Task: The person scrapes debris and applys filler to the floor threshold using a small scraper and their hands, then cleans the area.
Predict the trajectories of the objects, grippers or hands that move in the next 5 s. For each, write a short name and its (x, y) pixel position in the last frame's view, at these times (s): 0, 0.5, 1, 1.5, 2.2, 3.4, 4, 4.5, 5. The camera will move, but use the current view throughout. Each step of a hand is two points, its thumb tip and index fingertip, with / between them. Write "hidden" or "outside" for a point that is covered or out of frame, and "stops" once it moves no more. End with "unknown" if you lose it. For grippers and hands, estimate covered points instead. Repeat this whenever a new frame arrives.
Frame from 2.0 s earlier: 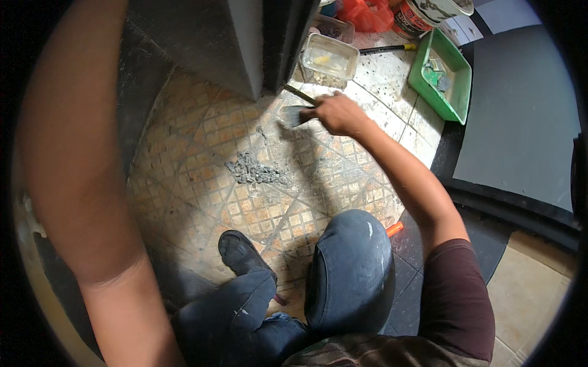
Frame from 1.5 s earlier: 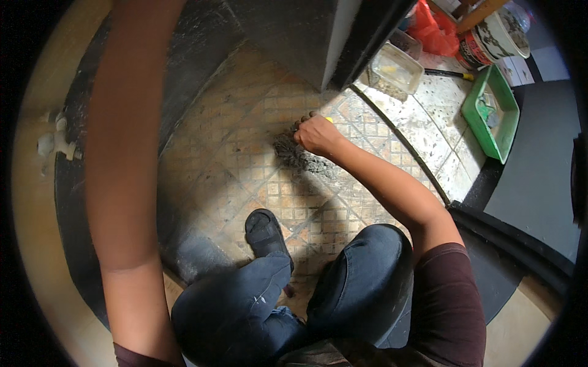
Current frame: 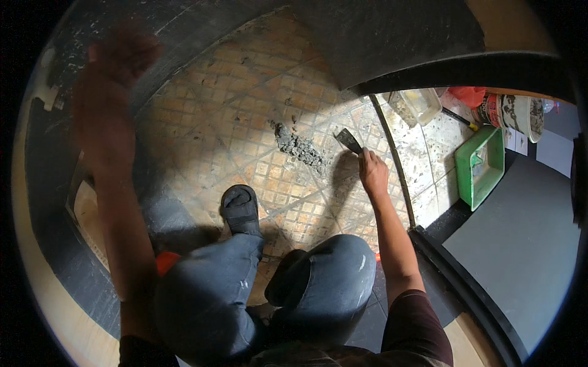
yellow-handled metal scraper: (356, 149) (354, 161) (418, 230) (459, 176) (420, 214) (418, 179) stops
red plastic bag: (467, 95) (467, 95) (467, 95) (467, 95) (507, 121) (327, 209) (312, 211) (326, 165) (254, 184)
left hand: (111, 70)/(125, 37) (178, 143)/(203, 132) (397, 290)/(401, 240) (478, 98)/(461, 83) (514, 110)/(507, 103) (323, 249)/(320, 232) (237, 195)/(243, 194) (227, 123)/(255, 112) (170, 163)/(191, 153)
right hand: (361, 155)/(364, 144) (350, 173)/(357, 167) (403, 240)/(405, 230) (450, 174)/(447, 173) (411, 217)/(413, 216) (331, 210)/(330, 202) (368, 223)/(357, 213) (398, 184)/(386, 170) (348, 175)/(327, 174)

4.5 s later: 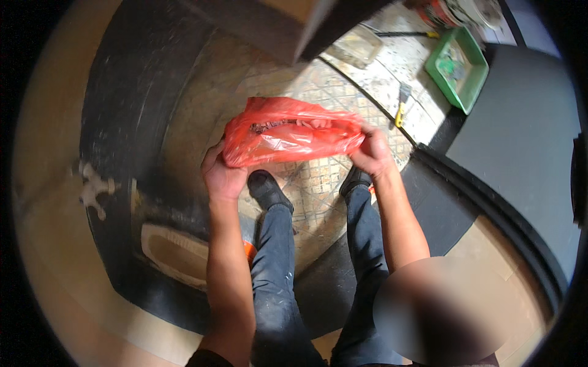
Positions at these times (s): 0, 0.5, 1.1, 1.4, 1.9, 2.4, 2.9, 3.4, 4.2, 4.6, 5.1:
yellow-handled metal scraper: (401, 105) (401, 105) (401, 105) (401, 105) (401, 105) (409, 109) (365, 119) (326, 134) (287, 124) (280, 133) (233, 88)
red plastic bag: (290, 133) (258, 163) (223, 115) (223, 106) (219, 102) (222, 101) (222, 101) (222, 101) (222, 101) (222, 101) (221, 92)
pile of grey debris: (286, 124) (286, 124) (286, 124) (286, 124) (286, 124) (286, 124) (286, 124) (286, 123) (271, 117) (260, 122) (219, 91)
left hand: (219, 140)/(232, 125) (200, 176)/(209, 165) (176, 152)/(183, 136) (201, 116)/(193, 116) (212, 121)/(191, 106) (249, 178)/(235, 171) (244, 140)/(249, 150) (259, 141)/(251, 136) (275, 129)/(261, 115) (257, 136)/(240, 117) (210, 112)/(187, 103)
right hand: (356, 121)/(342, 115) (314, 131)/(299, 137) (259, 68)/(252, 73) (245, 69)/(241, 67) (232, 86)/(219, 73) (404, 123)/(418, 129) (375, 132)/(376, 121) (344, 144)/(334, 130) (306, 136)/(294, 120) (303, 149)/(289, 129) (254, 106)/(240, 86)

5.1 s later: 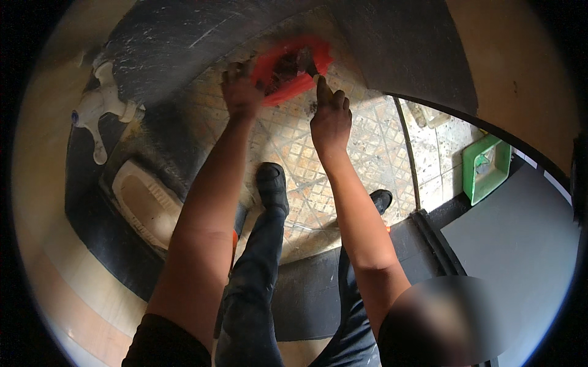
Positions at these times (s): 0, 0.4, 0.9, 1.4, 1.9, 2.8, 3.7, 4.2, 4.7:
yellow-handled metal scraper: (316, 76) (366, 147) (348, 96) (329, 115) (369, 157) (321, 137) (336, 148) (335, 119) (326, 72)
left hand: (266, 81)/(248, 57) (234, 86)/(229, 84) (283, 118)/(278, 109) (293, 136)/(291, 111) (298, 139)/(302, 120) (313, 154)/(298, 131) (311, 154)/(308, 141) (297, 113)/(295, 94) (275, 81)/(272, 65)
right hand: (327, 108)/(326, 80) (370, 170)/(373, 150) (361, 105)/(354, 94) (343, 107)/(335, 105) (378, 172)/(379, 160) (327, 119)/(322, 117) (348, 149)/(341, 139) (356, 136)/(351, 115) (342, 92)/(333, 71)

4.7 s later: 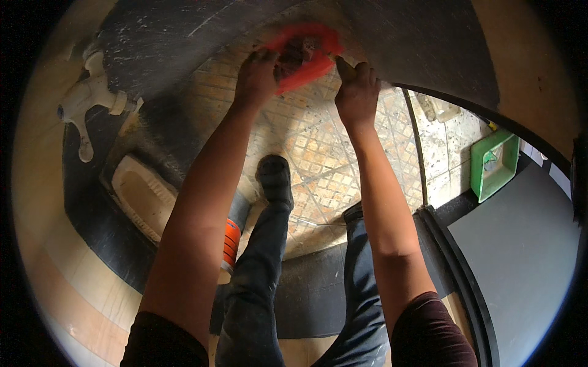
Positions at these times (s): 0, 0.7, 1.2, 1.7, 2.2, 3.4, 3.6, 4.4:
yellow-handled metal scraper: (334, 58) (361, 90) (328, 133) (310, 123) (298, 117) (349, 167) (347, 158) (331, 146)
left hand: (279, 71)/(275, 54) (244, 108)/(232, 108) (273, 126)/(261, 127) (264, 149)/(255, 151) (283, 151)/(276, 154) (317, 147)/(318, 135) (314, 146)/(314, 135) (309, 145)/(308, 135)
right hand: (351, 82)/(341, 59) (370, 102)/(366, 92) (328, 153)/(328, 139) (316, 143)/(317, 128) (298, 136)/(302, 130) (352, 173)/(351, 171) (354, 165)/(353, 161) (337, 150)/(333, 146)

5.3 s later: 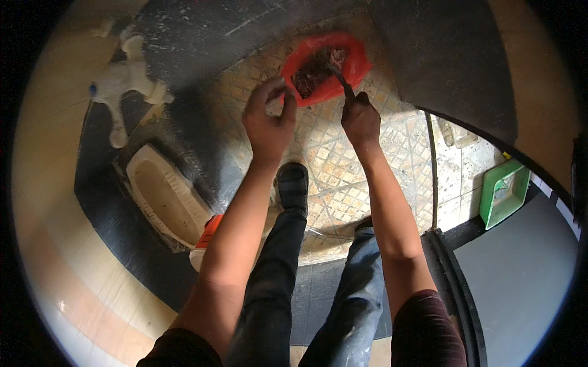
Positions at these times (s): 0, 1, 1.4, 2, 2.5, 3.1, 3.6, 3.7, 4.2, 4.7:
yellow-handled metal scraper: (343, 81) (391, 159) (397, 292) (380, 311) (439, 306) (349, 325) (292, 313) (282, 311) (251, 309) (241, 328)
left hand: (292, 95)/(284, 83) (305, 191)/(293, 177) (241, 265)/(229, 251) (266, 300)/(254, 284) (422, 287)/(438, 257) (378, 322)/(388, 301) (391, 317)/(399, 295) (403, 315)/(412, 293) (465, 324)/(473, 300) (473, 348)/(483, 326)
right hand: (351, 105)/(348, 87) (382, 176)/(392, 165) (388, 300)/(389, 299) (371, 323)/(377, 314) (426, 314)/(434, 306) (345, 330)/(351, 322) (291, 318)/(291, 311) (279, 316)/(278, 310) (248, 316)/(249, 305) (238, 333)/(240, 321)

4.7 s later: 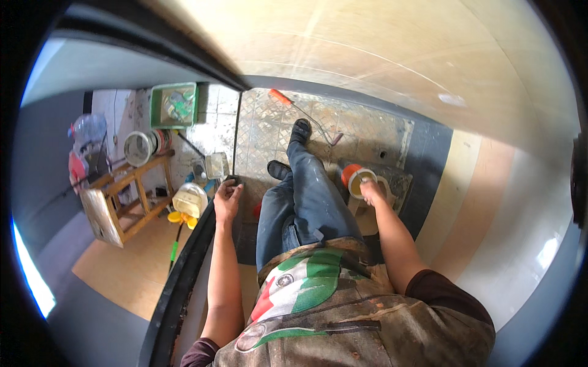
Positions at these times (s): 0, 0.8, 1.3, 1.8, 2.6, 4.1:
yellow-handled metal scraper: (364, 181) (334, 192) (340, 177) (285, 216) (270, 217) (322, 163)
paint roller with orange handle: (296, 106) (296, 106) (296, 106) (296, 106) (296, 106) (306, 114)
left hand: (241, 186)/(235, 182) (227, 164)/(223, 155) (232, 119)/(229, 110) (266, 99)/(264, 91) (266, 115)/(263, 107) (286, 102)/(291, 100)
right hand: (363, 185)/(361, 183) (336, 194)/(335, 190) (338, 183)/(338, 181) (281, 213)/(283, 215) (267, 216)/(269, 218) (315, 163)/(317, 163)

